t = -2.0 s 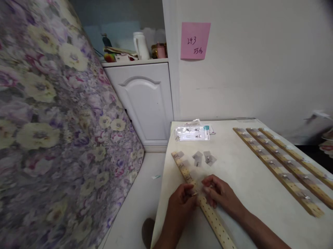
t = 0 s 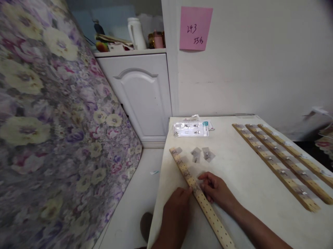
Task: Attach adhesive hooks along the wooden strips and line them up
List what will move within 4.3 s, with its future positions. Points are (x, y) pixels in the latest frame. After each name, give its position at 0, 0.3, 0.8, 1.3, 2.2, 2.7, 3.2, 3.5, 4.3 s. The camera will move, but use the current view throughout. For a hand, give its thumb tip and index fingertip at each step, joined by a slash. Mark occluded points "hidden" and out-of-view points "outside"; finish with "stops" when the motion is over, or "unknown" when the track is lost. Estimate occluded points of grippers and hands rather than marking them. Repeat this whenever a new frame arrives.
perforated wooden strip: (199, 195) (199, 195) (199, 195) (199, 195) (199, 195) (199, 195) (201, 199) (201, 201) (194, 189)
clear adhesive hook: (197, 185) (197, 186) (197, 186) (198, 186) (198, 186) (198, 185) (190, 168) stops
left hand: (186, 199)/(193, 188) (185, 199)/(193, 190) (186, 198)/(193, 189) (186, 198)/(193, 189) (187, 197)/(194, 190) (186, 196)/(194, 189) (181, 193)/(187, 191) (181, 193)/(186, 194) (181, 192)/(186, 194)
right hand: (201, 185)/(201, 181) (201, 185)/(201, 181) (201, 184)/(201, 181) (201, 185)/(201, 181) (198, 185)/(199, 181) (199, 184)/(198, 178) (213, 227)/(216, 216) (215, 226)/(215, 219) (199, 198)/(202, 194)

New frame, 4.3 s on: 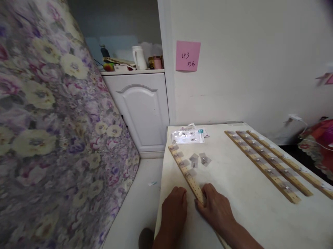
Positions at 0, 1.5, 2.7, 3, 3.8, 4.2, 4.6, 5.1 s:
clear adhesive hook: (203, 158) (217, 170) (219, 167) (209, 175) (199, 188) (198, 185) stops
clear adhesive hook: (206, 161) (220, 175) (213, 177) (213, 177) hidden hidden hidden hidden
left hand: (183, 195)/(188, 197) (187, 191)/(190, 193) (189, 190)/(193, 190) (199, 193)/(198, 182) (196, 198)/(195, 188) (194, 193)/(194, 185) (190, 195)/(194, 190) (189, 197)/(195, 188)
right hand: (200, 200)/(203, 196) (225, 166)/(222, 167) (225, 163)/(222, 162) (215, 173)/(213, 171) (202, 190)/(200, 185) (201, 186)/(198, 181) stops

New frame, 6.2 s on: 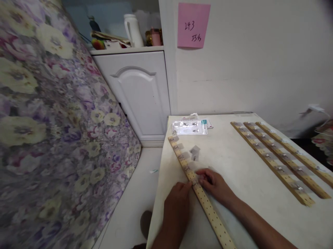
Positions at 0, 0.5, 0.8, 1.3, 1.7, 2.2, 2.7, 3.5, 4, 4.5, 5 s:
clear adhesive hook: hidden hidden hidden hidden hidden hidden hidden (214, 172) (214, 173) (205, 188) (203, 191)
left hand: (186, 193)/(192, 183) (186, 194)/(193, 183) (186, 193)/(192, 183) (185, 193)/(193, 184) (186, 193)/(193, 184) (186, 191)/(193, 184) (186, 190)/(193, 184) (184, 188)/(189, 186) (197, 192)/(199, 189) (201, 189)/(199, 193) (201, 189)/(201, 193)
right hand: (201, 180)/(197, 175) (201, 180)/(197, 174) (201, 180)/(197, 174) (201, 181)/(198, 176) (201, 180)/(197, 176) (198, 180)/(198, 177) (199, 180)/(197, 173) (217, 171)/(218, 173) (221, 178)/(218, 178) (217, 191)/(208, 188) (216, 188)/(208, 182)

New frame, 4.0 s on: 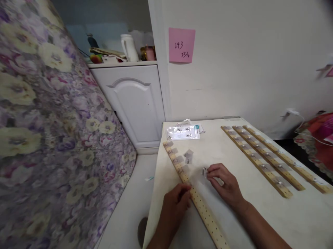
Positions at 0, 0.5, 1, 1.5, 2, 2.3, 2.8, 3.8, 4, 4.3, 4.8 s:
clear adhesive hook: (204, 173) (197, 188) (195, 190) (199, 198) stops
left hand: (190, 192)/(192, 190) (193, 189)/(192, 193) (193, 189)/(194, 193) (190, 200)/(193, 203) (188, 207)/(191, 205) (191, 210)/(195, 209) (191, 211)/(196, 204) (190, 211)/(195, 203) (191, 210)/(195, 204) (193, 209)/(195, 207) (194, 206)/(195, 211)
right hand: (211, 178)/(208, 178) (208, 190)/(200, 187) (206, 187)/(199, 182) (201, 192)/(203, 192) (203, 194)/(205, 193) (204, 194)/(205, 193) stops

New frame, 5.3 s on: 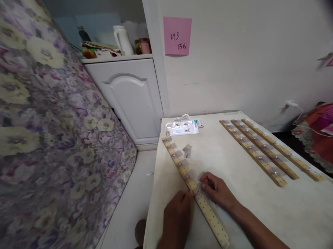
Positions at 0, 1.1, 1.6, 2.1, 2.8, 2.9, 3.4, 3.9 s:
clear adhesive hook: (187, 149) (186, 149) (192, 145) (214, 195) (212, 207) stops
left hand: (189, 200)/(193, 197) (184, 198)/(189, 197) (183, 197)/(189, 196) (183, 204)/(189, 202) (198, 225)/(203, 217) (199, 225)/(204, 215) (196, 225)/(205, 213) (196, 225)/(205, 212)
right hand: (203, 185)/(202, 185) (191, 146)/(191, 145) (196, 144)/(198, 145) (220, 187)/(218, 185) (215, 202)/(214, 202) (215, 202)/(215, 202) (215, 204)/(215, 205) (215, 204)/(215, 205)

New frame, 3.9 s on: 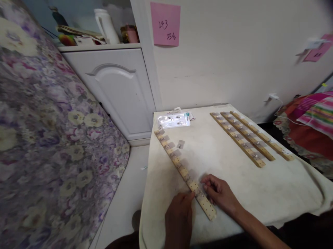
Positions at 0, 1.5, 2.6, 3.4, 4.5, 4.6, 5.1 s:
clear adhesive hook: (181, 145) (181, 145) (181, 143) (214, 205) stops
right hand: (204, 187)/(204, 188) (207, 181)/(205, 180) (186, 143)/(187, 143) (218, 201)/(214, 195) (218, 202)/(215, 198) (218, 202)/(214, 198) (218, 202)/(217, 202)

